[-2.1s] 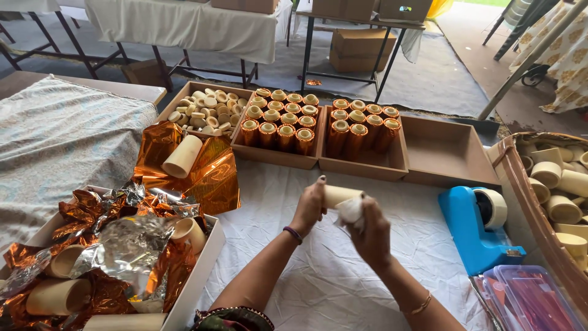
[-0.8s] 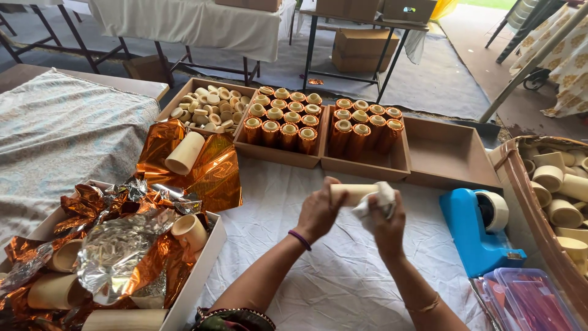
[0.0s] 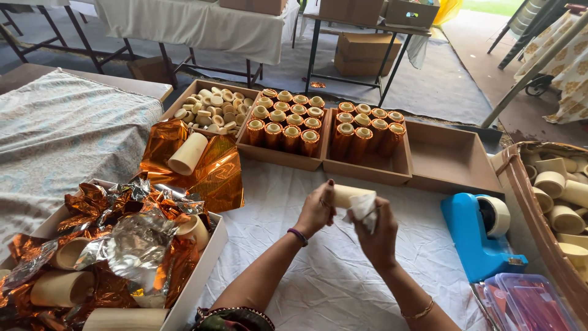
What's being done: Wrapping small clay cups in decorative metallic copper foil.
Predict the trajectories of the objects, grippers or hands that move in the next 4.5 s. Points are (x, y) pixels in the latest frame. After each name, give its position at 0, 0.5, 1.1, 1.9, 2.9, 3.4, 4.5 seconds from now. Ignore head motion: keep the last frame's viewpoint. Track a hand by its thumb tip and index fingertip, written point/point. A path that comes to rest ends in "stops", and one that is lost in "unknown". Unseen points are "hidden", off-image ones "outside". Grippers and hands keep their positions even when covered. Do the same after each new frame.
cream cylindrical clay cup: (351, 197) (367, 196) (364, 196) (367, 203) (341, 198) (350, 193) (363, 195)
white wiping cloth: (363, 210) (388, 200) (385, 199) (388, 196) (355, 209) (371, 203) (384, 198)
left hand: (336, 185)/(336, 195) (361, 209)/(357, 183) (359, 208)/(353, 187) (368, 224)/(368, 205) (321, 180)/(330, 199) (341, 193)/(334, 183) (359, 206)/(350, 184)
right hand: (355, 208)/(369, 198) (388, 196)/(384, 189) (385, 197)/(379, 191) (383, 197)/(377, 193) (351, 210)/(359, 196) (366, 202)/(367, 194) (379, 195)/(376, 191)

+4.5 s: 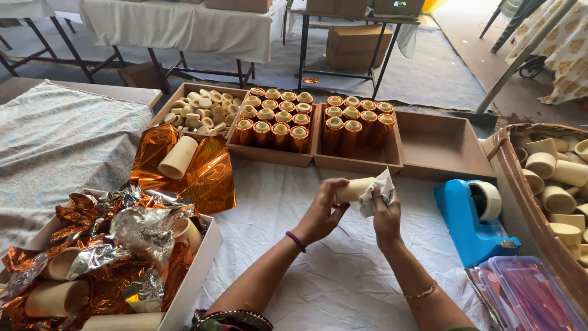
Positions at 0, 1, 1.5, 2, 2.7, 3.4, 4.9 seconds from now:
cream cylindrical clay cup: (356, 190) (330, 193) (355, 195) (351, 192) (359, 192) (358, 194) (353, 193)
white wiping cloth: (379, 192) (340, 213) (380, 192) (375, 197) (384, 194) (382, 195) (378, 196)
left hand: (352, 201)/(342, 180) (314, 178)/(317, 184) (351, 204)/(345, 185) (349, 202)/(340, 179) (353, 203)/(344, 180) (352, 207)/(352, 184) (346, 196)/(337, 185)
right hand: (374, 189)/(370, 186) (343, 212)/(347, 203) (373, 190)/(369, 188) (371, 195)/(369, 189) (381, 193)/(376, 189) (379, 193)/(373, 187) (370, 194)/(373, 188)

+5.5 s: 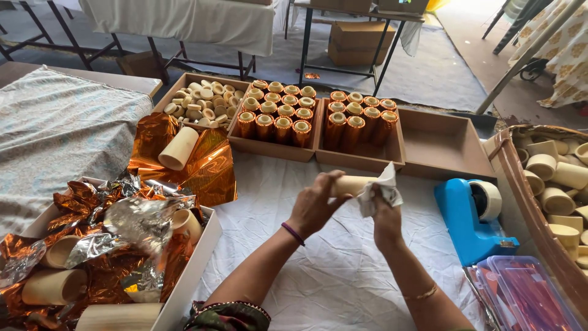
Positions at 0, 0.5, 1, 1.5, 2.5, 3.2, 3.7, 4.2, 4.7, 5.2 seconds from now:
cream cylindrical clay cup: (354, 187) (354, 187) (326, 194) (356, 196) (332, 198) (332, 198) (359, 192) (352, 191) (332, 195) (349, 192)
white wiping cloth: (381, 190) (378, 196) (322, 224) (386, 190) (334, 216) (346, 207) (387, 191) (380, 193) (342, 208) (372, 195)
left hand: (347, 192)/(339, 175) (342, 192)/(338, 172) (314, 170)/(321, 184) (357, 213)/(352, 186) (314, 175)/(323, 190) (318, 178)/(328, 196) (355, 197)/(348, 181) (349, 197)/(342, 178) (313, 176)/(322, 187) (333, 187)/(331, 182)
right hand: (375, 190)/(373, 184) (375, 189)/(372, 185) (330, 224)/(335, 215) (386, 190)/(382, 183) (335, 216)/(345, 210) (339, 211)/(354, 198) (382, 188)/(378, 183) (383, 192)/(374, 186) (340, 212)/(350, 202) (362, 197)/(366, 190)

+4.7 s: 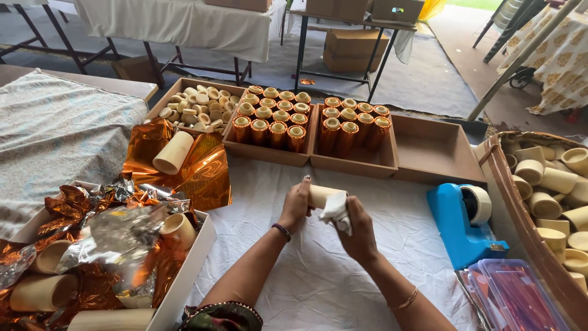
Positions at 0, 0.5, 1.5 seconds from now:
cream cylindrical clay cup: (326, 198) (342, 194) (337, 191)
white wiping cloth: (336, 211) (365, 197) (364, 198)
left hand: (307, 179)/(316, 190) (327, 190)/(325, 185) (333, 187)/(327, 176)
right hand: (334, 214)/(344, 204) (355, 200)/(359, 193) (359, 197)/(356, 191)

